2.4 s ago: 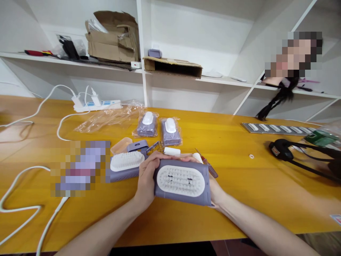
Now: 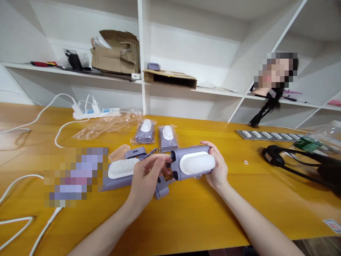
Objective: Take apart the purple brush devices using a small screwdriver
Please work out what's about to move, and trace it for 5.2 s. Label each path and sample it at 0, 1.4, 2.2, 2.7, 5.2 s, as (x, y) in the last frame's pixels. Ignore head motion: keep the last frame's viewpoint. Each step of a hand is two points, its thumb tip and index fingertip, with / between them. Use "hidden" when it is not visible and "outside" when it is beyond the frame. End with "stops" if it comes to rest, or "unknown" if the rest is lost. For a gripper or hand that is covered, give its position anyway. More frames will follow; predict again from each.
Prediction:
purple brush housing: (192, 162) (188, 170) (185, 175) (186, 179) hidden
white oval brush head: (197, 163) (185, 171) (179, 176) (180, 180) hidden
left hand: (166, 156)/(170, 161) (173, 147)/(174, 155) (170, 150)/(166, 160) (169, 152)/(166, 162) unknown
right hand: (209, 146)/(203, 143) (196, 168)/(190, 151) (188, 175)/(184, 156) (189, 180)/(184, 160) (204, 169)/(206, 172)

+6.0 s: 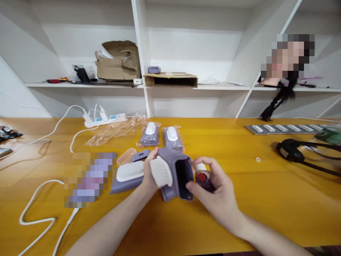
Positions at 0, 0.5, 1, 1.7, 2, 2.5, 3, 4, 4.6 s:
purple brush housing: (175, 173) (182, 160) (159, 148) (167, 154) (168, 156) (168, 156) (166, 154) (161, 150) (163, 151)
small red-handled screwdriver: (201, 178) (186, 197) (186, 181) (182, 173) (180, 173) hidden hidden (183, 177) (207, 152)
left hand: (160, 147)/(166, 153) (170, 147)/(183, 149) (146, 141)/(158, 135) (155, 144)/(167, 142) (157, 144)/(172, 146) (160, 146)/(168, 147) (157, 146)/(164, 146) (151, 140)/(161, 138) (151, 140)/(163, 141)
right hand: (191, 181)/(196, 167) (194, 178)/(182, 166) (197, 188)/(190, 181) (190, 182)/(185, 175) (192, 184)/(183, 175) (185, 176)/(181, 172) (180, 183)/(175, 176) (189, 185)/(183, 176) (213, 156)/(207, 151)

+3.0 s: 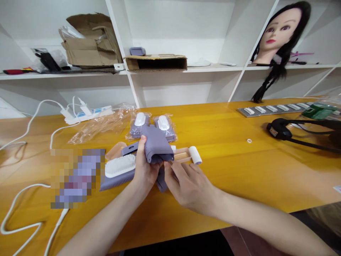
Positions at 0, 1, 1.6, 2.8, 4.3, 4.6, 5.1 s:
purple brush housing: (157, 144) (151, 140) (152, 142) (177, 138) (185, 173) (185, 172) (183, 155)
small red-handled screwdriver: hidden (171, 167) (200, 138) hidden hidden hidden hidden
left hand: (145, 136)/(155, 136) (137, 131)/(150, 128) (138, 131)/(153, 130) (153, 134)/(154, 126) (200, 202)/(184, 163) (199, 198)/(186, 162) (182, 179)/(174, 151)
right hand: (171, 172)/(167, 166) (180, 174)/(172, 166) (206, 142)/(200, 137) (191, 150)/(183, 124) (183, 159)/(191, 136) (185, 157)/(188, 138) (195, 144)/(199, 137)

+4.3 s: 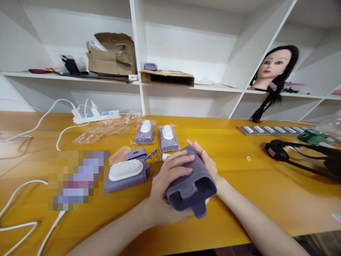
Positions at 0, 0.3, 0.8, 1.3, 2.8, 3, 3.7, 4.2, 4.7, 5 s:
purple brush housing: (191, 182) (191, 181) (189, 164) (174, 149) (174, 168) (177, 168) (177, 182) (176, 182) (171, 176) (180, 186)
white oval brush head: hidden hidden hidden (174, 147) (165, 153) (172, 159) (169, 179) (168, 179) (161, 172) (177, 186)
left hand: (205, 211)/(194, 171) (203, 208)/(195, 171) (187, 188)/(185, 160) (159, 142)/(166, 143) (162, 145)/(166, 149) (161, 148)/(162, 146) (156, 153)/(163, 152) (155, 155)/(163, 153) (154, 147)/(162, 144) (170, 149)/(174, 137)
right hand: (187, 169)/(197, 147) (188, 167)/(194, 149) (199, 156)/(206, 149) (189, 161)/(193, 133) (186, 175)/(184, 142) (181, 169)/(181, 147) (174, 184)/(174, 168) (174, 183)/(174, 168) (176, 202)/(169, 158) (182, 163)/(179, 144)

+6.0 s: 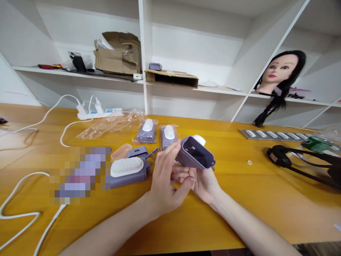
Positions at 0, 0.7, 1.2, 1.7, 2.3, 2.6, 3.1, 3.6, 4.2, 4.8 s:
purple brush housing: (195, 154) (179, 158) (179, 160) (180, 165) (175, 173) (177, 180) (176, 180) (176, 170) (174, 170) (169, 161)
white oval brush head: (199, 140) (182, 151) (184, 155) (183, 157) (181, 165) (184, 172) (185, 175) (185, 166) (182, 168) (203, 142)
left hand: (188, 175)/(182, 145) (173, 157)/(171, 138) (175, 158)/(176, 143) (174, 156)/(177, 146) (173, 168)/(177, 154) (176, 175)/(178, 160) (175, 167)/(180, 161) (171, 162)/(177, 151) (168, 156)/(177, 152) (161, 150)/(166, 144)
right hand: (191, 153)/(174, 160) (189, 157)/(190, 140) (186, 166)/(189, 143) (190, 173)/(188, 148) (185, 198)/(182, 150) (185, 203)/(185, 157) (184, 202)/(183, 158) (189, 181)/(184, 155) (185, 179)/(184, 161) (204, 145)/(203, 148)

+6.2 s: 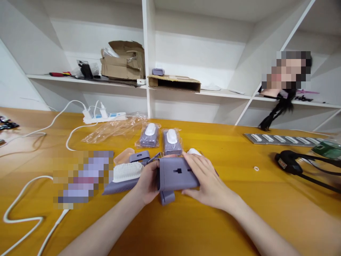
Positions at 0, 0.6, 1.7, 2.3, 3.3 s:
purple brush housing: (178, 174) (200, 202) (196, 205) stops
purple device with white brush: (126, 177) (126, 177) (179, 180) (187, 163) (185, 180)
left hand: (167, 163)/(175, 156) (147, 141)/(151, 139) (172, 194)/(169, 143) (183, 181)/(180, 151) (177, 175)/(181, 160)
right hand: (185, 192)/(184, 153) (218, 221)/(191, 181) (185, 209)/(189, 153) (211, 164)/(187, 168) (197, 206)/(191, 160)

